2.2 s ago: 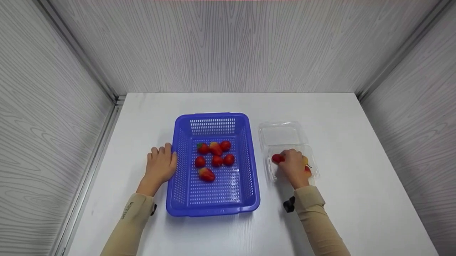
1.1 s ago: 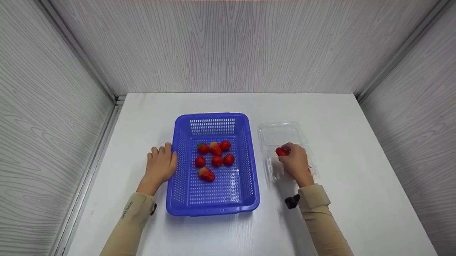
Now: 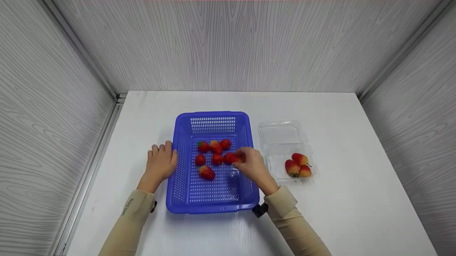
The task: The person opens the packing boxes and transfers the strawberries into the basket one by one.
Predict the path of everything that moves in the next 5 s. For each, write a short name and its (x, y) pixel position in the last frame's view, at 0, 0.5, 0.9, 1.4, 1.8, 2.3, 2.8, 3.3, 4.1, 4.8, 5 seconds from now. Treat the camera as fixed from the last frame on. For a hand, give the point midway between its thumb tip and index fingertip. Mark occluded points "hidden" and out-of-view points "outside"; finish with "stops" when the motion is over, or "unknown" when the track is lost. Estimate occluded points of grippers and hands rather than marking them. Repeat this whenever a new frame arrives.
red and yellow strawberry: (232, 159) (225, 168) (221, 171) (219, 171) (218, 172) (219, 171) stops
red and yellow strawberry: (300, 159) (300, 159) (300, 159) (300, 159) (300, 159) (300, 159) (300, 159) (300, 159) (295, 159) (291, 158) (290, 159)
right hand: (231, 156) (222, 166) (218, 165) (214, 166) (213, 167) (211, 161) (215, 165) (228, 162) (286, 146) (289, 156) (288, 156)

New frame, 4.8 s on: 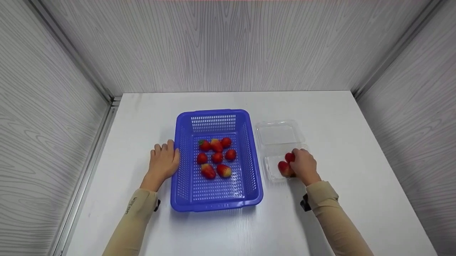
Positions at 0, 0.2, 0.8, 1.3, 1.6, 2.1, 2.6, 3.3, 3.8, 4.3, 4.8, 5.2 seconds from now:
red and yellow strawberry: (291, 157) (291, 158) (291, 150) (267, 146) (249, 150) (233, 157) (233, 167) (231, 167) (233, 168) stops
right hand: (290, 155) (288, 155) (286, 147) (264, 142) (245, 147) (233, 158) (232, 164) (230, 163) (233, 157) (259, 143) (280, 160) (279, 163)

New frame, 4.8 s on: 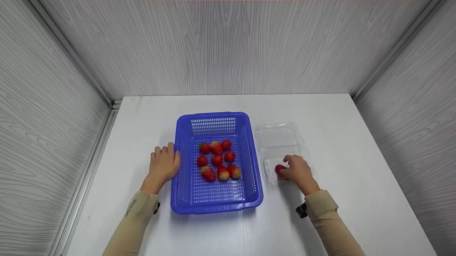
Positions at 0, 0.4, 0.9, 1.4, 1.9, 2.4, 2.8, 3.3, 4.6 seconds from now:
red and yellow strawberry: (281, 171) (281, 169) (281, 170) (282, 162) (265, 160) (236, 168) (218, 178) (212, 185) (208, 189)
right hand: (280, 162) (279, 165) (277, 168) (276, 159) (258, 156) (231, 163) (213, 174) (209, 182) (206, 184)

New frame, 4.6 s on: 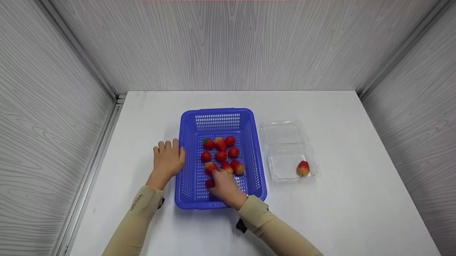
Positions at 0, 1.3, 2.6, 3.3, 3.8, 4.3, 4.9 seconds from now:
red and yellow strawberry: (303, 169) (303, 169) hidden (294, 165) (298, 152) (287, 141) (252, 153)
right hand: (210, 180) (241, 146) (297, 160) (292, 160) (293, 150) (279, 137) (244, 149)

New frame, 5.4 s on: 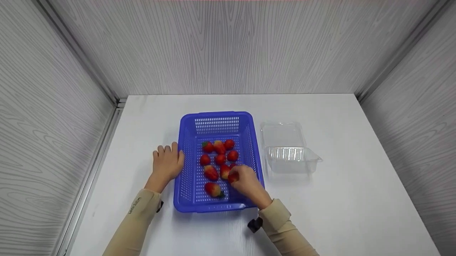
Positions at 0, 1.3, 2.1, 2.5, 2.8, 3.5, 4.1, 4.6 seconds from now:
red and yellow strawberry: (234, 177) (224, 187) stops
left hand: (177, 146) (177, 146) (176, 147) (176, 147) (175, 149) (176, 162) stops
right hand: (230, 175) (220, 187) (224, 184) (236, 166) (252, 173) (252, 183) (281, 177) (274, 172)

